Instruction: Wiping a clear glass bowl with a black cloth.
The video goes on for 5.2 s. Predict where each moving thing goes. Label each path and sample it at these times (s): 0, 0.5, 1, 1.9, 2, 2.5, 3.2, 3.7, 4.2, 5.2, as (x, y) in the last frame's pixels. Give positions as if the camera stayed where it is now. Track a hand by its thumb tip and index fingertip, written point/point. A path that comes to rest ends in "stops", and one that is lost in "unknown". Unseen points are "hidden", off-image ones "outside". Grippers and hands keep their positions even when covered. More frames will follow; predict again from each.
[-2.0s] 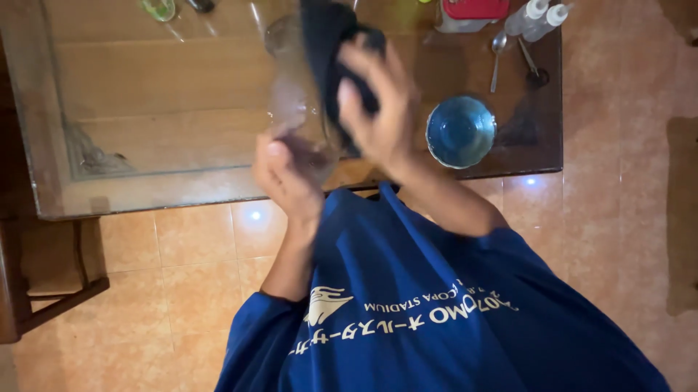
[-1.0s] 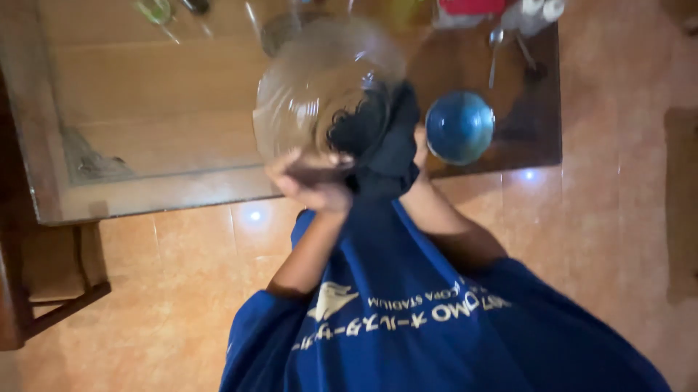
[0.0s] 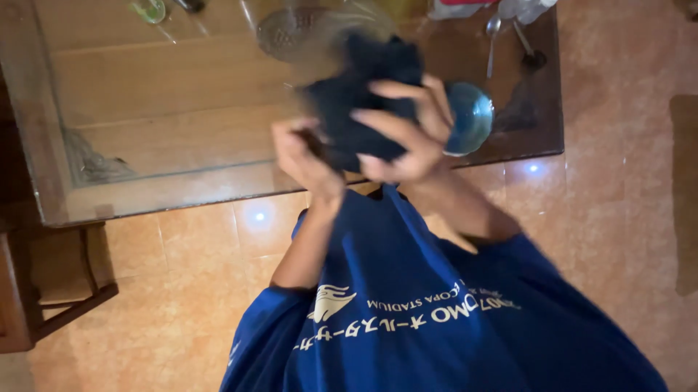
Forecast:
clear swirl-patterned glass bowl: (338, 82) (342, 125) (363, 152) (387, 127) (384, 134) (330, 72) (294, 86) (355, 135) (377, 169) (345, 168)
black cloth: (360, 100) (385, 66) (370, 98) (438, 158) (444, 156) (415, 134) (394, 95) (448, 130) (442, 142) (363, 115)
left hand: (278, 142)/(302, 129) (286, 141)/(315, 139) (341, 131)/(347, 140) (291, 137)/(314, 125) (301, 132)/(315, 132) (262, 132)/(277, 123) (213, 134)/(228, 127) (275, 132)/(291, 108) (323, 152)/(338, 106) (302, 173)/(303, 122)
right hand: (362, 148)/(365, 109) (397, 60)/(402, 29) (362, 148)/(353, 113) (434, 118)/(444, 94) (442, 124)/(453, 101) (432, 151)/(451, 120) (407, 86)/(421, 64) (447, 133)/(462, 102) (423, 177)/(449, 130) (356, 150)/(359, 124)

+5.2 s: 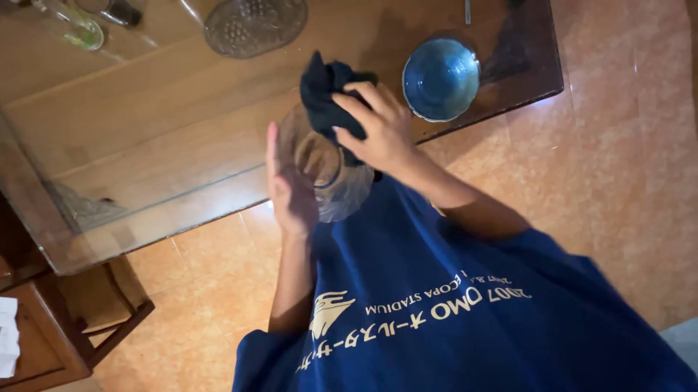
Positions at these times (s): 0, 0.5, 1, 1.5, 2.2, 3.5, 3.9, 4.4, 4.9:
clear swirl-patterned glass bowl: (325, 161) (341, 157) (348, 164) (354, 155) (336, 126) (280, 137) (285, 123) (327, 140) (357, 119)
black cloth: (333, 100) (353, 106) (343, 113) (335, 92) (366, 111) (306, 113) (314, 147) (341, 96) (330, 66)
left hand: (279, 180)/(273, 123) (298, 157)/(297, 113) (302, 155)/(300, 118) (310, 133)/(305, 100) (293, 145)/(287, 95) (235, 177)/(214, 126) (247, 180)/(214, 122) (283, 164)/(257, 105) (297, 132)/(284, 81)
right hand: (334, 138)/(330, 111) (345, 133)/(345, 105) (342, 148)/(334, 118) (331, 124)/(335, 86) (372, 151)/(357, 120) (319, 156)/(299, 126) (331, 178)/(307, 152) (351, 142)/(327, 112) (334, 109)/(331, 65)

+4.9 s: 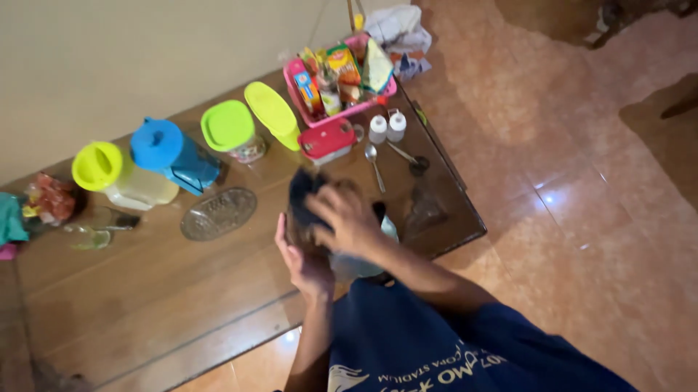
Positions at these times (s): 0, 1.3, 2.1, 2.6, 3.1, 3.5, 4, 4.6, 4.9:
clear swirl-patterned glass bowl: (333, 234) (300, 233) (311, 256) (305, 265) (313, 293) (306, 289) (245, 247) (271, 233) (253, 212)
black cloth: (309, 201) (305, 259) (351, 231) (288, 250) (278, 281) (269, 263) (306, 247) (327, 210) (320, 240)
left hand: (286, 247)/(279, 216) (262, 253)/(262, 226) (257, 292)/(282, 285) (277, 277)/(296, 281) (283, 288)/(296, 289) (273, 290)/(291, 288) (238, 324)/(253, 303) (216, 269)/(240, 254) (231, 289)/(241, 267)
right hand: (315, 229)/(309, 201) (314, 280)/(297, 249) (355, 223)/(337, 206) (290, 273)/(282, 253) (284, 306)/(267, 289) (274, 292)/(252, 273) (307, 225)/(300, 210) (324, 198)/(307, 176) (321, 215)/(308, 200)

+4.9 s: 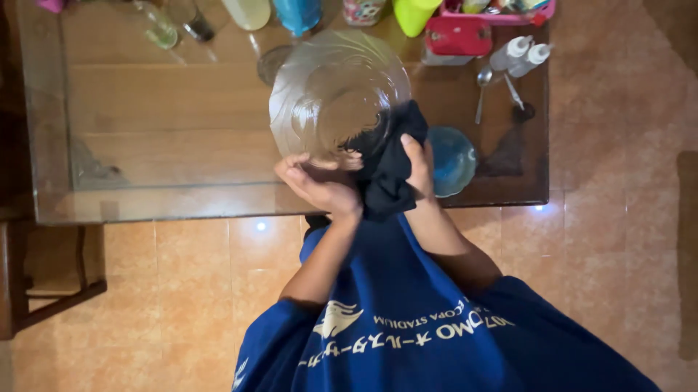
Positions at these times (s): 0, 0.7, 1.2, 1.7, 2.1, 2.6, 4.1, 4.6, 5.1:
clear swirl-patterned glass bowl: (339, 98) (372, 115) (374, 149) (371, 159) (324, 108) (357, 113) (369, 136) (381, 97) (357, 107)
black cloth: (388, 163) (356, 141) (396, 99) (406, 114) (378, 156) (425, 139) (426, 155) (411, 150) (391, 158)
left hand: (289, 172)/(303, 153) (324, 144)/(340, 146) (330, 150)/(352, 150) (319, 152)/(348, 162) (277, 169)/(306, 147) (284, 102)/(296, 106) (301, 117)/(319, 119) (303, 142)/(324, 138) (298, 143)/(313, 130)
right hand: (405, 138)/(396, 113) (354, 156)/(371, 143) (386, 100)/(402, 86) (392, 103)/(392, 80) (410, 126)/(393, 123) (437, 118)/(423, 105) (441, 131)/(432, 111) (447, 129)/(427, 114) (429, 144)/(418, 135)

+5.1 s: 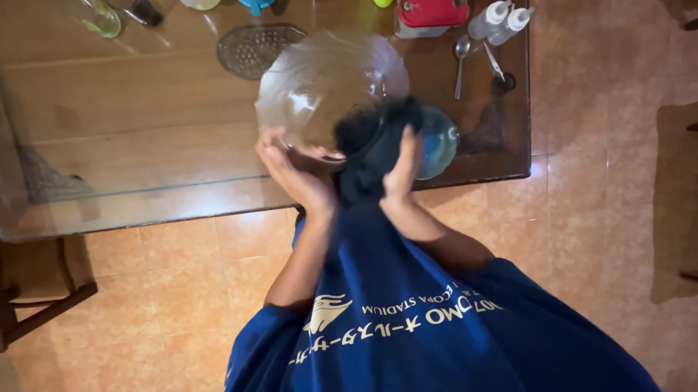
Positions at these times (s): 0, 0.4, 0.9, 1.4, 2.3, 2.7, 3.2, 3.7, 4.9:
clear swirl-patterned glass bowl: (333, 98) (356, 129) (331, 98) (341, 137) (291, 108) (310, 124) (310, 134) (314, 124) (307, 128)
black cloth: (373, 147) (409, 147) (381, 150) (416, 130) (321, 131) (330, 156) (450, 151) (448, 159) (447, 153)
left hand: (270, 146)/(286, 128) (255, 134)/(277, 95) (272, 164)/(290, 152) (267, 160)/(279, 147) (233, 155)/(256, 151) (243, 147)/(258, 150) (311, 147)/(301, 149) (330, 157)/(334, 151) (331, 163)/(328, 145)
right hand: (412, 131)/(400, 121) (432, 128)/(415, 105) (407, 133)/(395, 120) (435, 109)/(424, 95) (324, 167)/(327, 159) (314, 186)/(319, 172) (466, 119)/(467, 125) (465, 132)/(464, 133) (482, 127)/(471, 125)

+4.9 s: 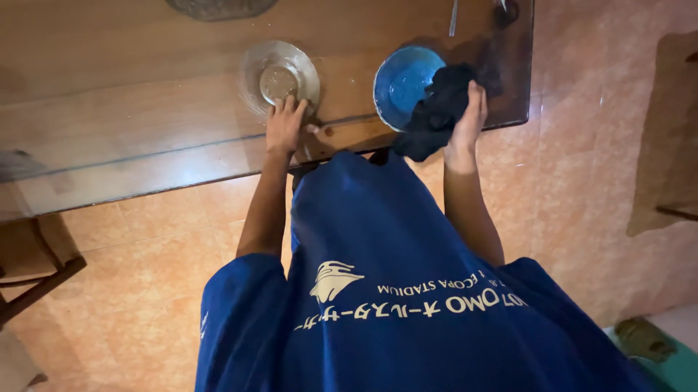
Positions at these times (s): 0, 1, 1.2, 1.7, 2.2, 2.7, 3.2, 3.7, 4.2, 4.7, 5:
clear swirl-patterned glass bowl: (279, 82) (203, 99) stops
black cloth: (436, 112) (415, 89) (433, 79) (403, 93) (430, 64) (447, 83) (441, 85) (430, 84) (467, 40) (341, 22) (313, 58)
scalloped-rim glass bowl: (411, 88) (411, 88) (411, 88) (411, 88) (411, 88) (352, 91) (353, 91) (351, 89) (337, 94) (334, 89) (339, 109)
left hand: (309, 124)/(305, 103) (399, 102)/(400, 81) (388, 97)/(367, 77) (366, 81)/(380, 75) (361, 67)/(348, 54) (326, 103)/(309, 104) (330, 109)/(315, 114) (326, 113)/(323, 101) (333, 148)/(287, 86) (335, 144)/(299, 85) (330, 157)/(317, 117)
right hand: (475, 83)/(463, 80) (398, 128)/(420, 69) (422, 84)/(435, 60) (390, 139)/(413, 72) (434, 78)/(436, 62) (464, 85)/(446, 74) (466, 86)/(447, 80) (447, 89)/(432, 72) (459, 64)/(516, 21) (335, 71)/(328, 27) (308, 77)/(312, 27)

